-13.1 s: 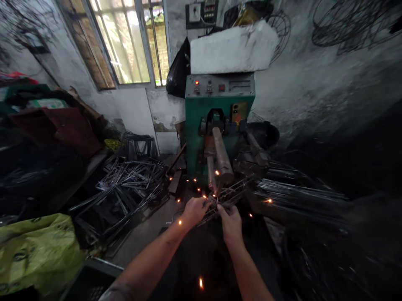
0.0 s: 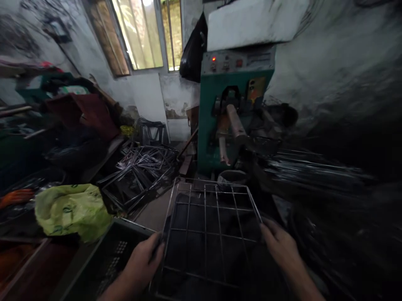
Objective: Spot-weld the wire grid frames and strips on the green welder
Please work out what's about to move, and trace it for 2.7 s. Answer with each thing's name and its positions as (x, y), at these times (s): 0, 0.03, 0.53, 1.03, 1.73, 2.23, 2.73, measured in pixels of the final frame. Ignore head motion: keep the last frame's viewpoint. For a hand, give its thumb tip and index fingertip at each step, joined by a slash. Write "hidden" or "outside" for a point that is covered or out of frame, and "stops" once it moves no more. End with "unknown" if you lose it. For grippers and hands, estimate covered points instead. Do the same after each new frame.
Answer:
wire grid frame: (210, 236) (211, 235) (214, 237) (214, 233) (218, 236) (225, 234) (226, 232)
left hand: (163, 243)/(168, 239) (162, 243)/(167, 237) (169, 242)/(172, 229) (174, 236)/(176, 233) (177, 237)/(176, 236) (179, 232)/(182, 224) (177, 238)/(181, 224)

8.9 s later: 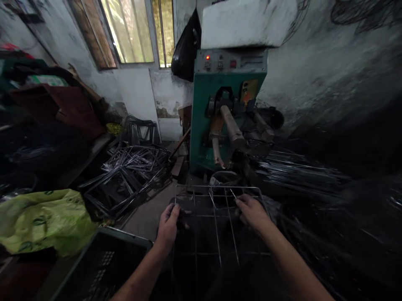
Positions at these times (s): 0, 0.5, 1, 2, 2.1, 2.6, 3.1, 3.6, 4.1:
wire grid frame: (217, 238) (217, 239) (219, 235) (222, 208) (223, 207) (223, 206) (223, 207) (235, 212) (240, 208)
small U-shaped wire strip: (221, 207) (221, 205) (218, 204) (219, 184) (220, 183) (220, 183) (220, 182) (229, 187) (236, 185)
right hand: (235, 199)/(234, 200) (232, 202)/(232, 198) (231, 199)/(231, 196) (228, 178)/(227, 179) (229, 178)/(227, 178) (228, 177)/(227, 178) (227, 178)/(227, 178) (224, 191)/(236, 182) (229, 187)/(236, 189)

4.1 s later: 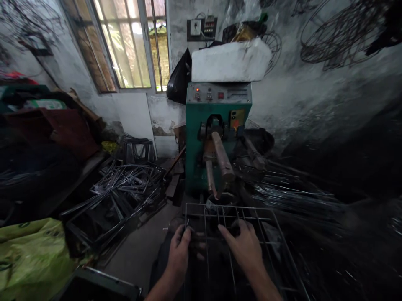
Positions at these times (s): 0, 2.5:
wire grid frame: (235, 253) (232, 261)
left hand: (192, 226)/(192, 227) (196, 241)/(199, 234)
right hand: (222, 223)/(230, 224) (222, 212)/(233, 212)

